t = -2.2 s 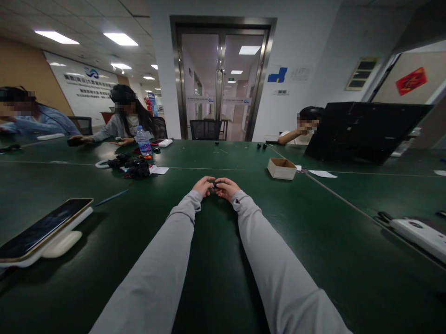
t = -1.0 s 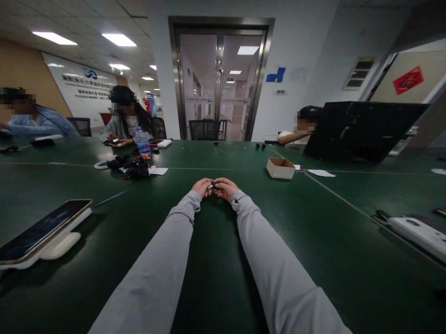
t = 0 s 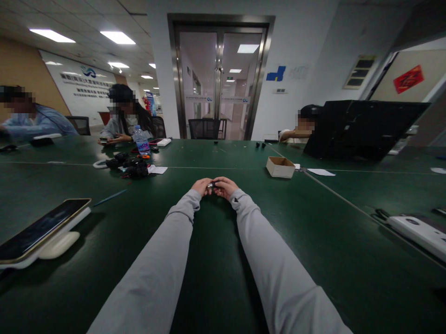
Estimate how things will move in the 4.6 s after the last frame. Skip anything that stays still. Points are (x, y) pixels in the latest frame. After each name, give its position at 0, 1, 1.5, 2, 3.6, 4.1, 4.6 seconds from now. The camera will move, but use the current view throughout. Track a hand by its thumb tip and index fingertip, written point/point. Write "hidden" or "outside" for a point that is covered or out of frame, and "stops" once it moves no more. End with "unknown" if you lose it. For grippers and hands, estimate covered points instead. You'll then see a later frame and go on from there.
small black plastic connector with metal tip: (440, 295) hidden hidden hidden hidden (240, 194) (219, 187)

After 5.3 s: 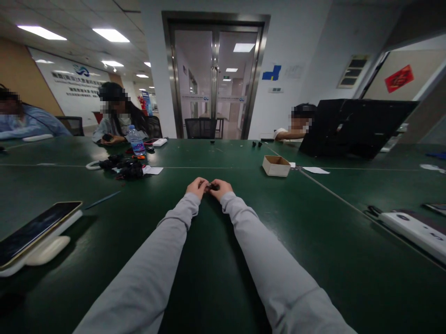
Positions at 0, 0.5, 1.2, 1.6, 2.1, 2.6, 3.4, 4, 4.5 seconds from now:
right hand: (209, 191)/(210, 187) (213, 192)/(210, 184) (213, 188)/(213, 180) (212, 188)/(213, 180) (213, 188)/(213, 181) (213, 189)/(213, 181) (214, 189)/(213, 181) (215, 186)/(215, 180) (215, 183)/(215, 180)

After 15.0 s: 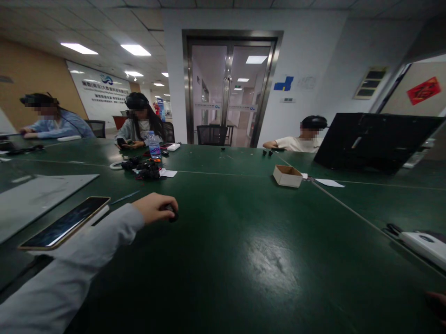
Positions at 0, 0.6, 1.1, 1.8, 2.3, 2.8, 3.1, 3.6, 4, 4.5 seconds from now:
small black plastic connector with metal tip: (173, 214) (224, 185) (225, 190) stops
left hand: (175, 215)/(177, 212) (224, 185)/(220, 183) (226, 186)/(222, 187) (221, 187)/(221, 186) (222, 186)/(220, 185) (222, 185)/(219, 186) (223, 186)/(220, 186) (222, 185)/(219, 188) (221, 184)/(218, 189) (220, 185)/(217, 193)

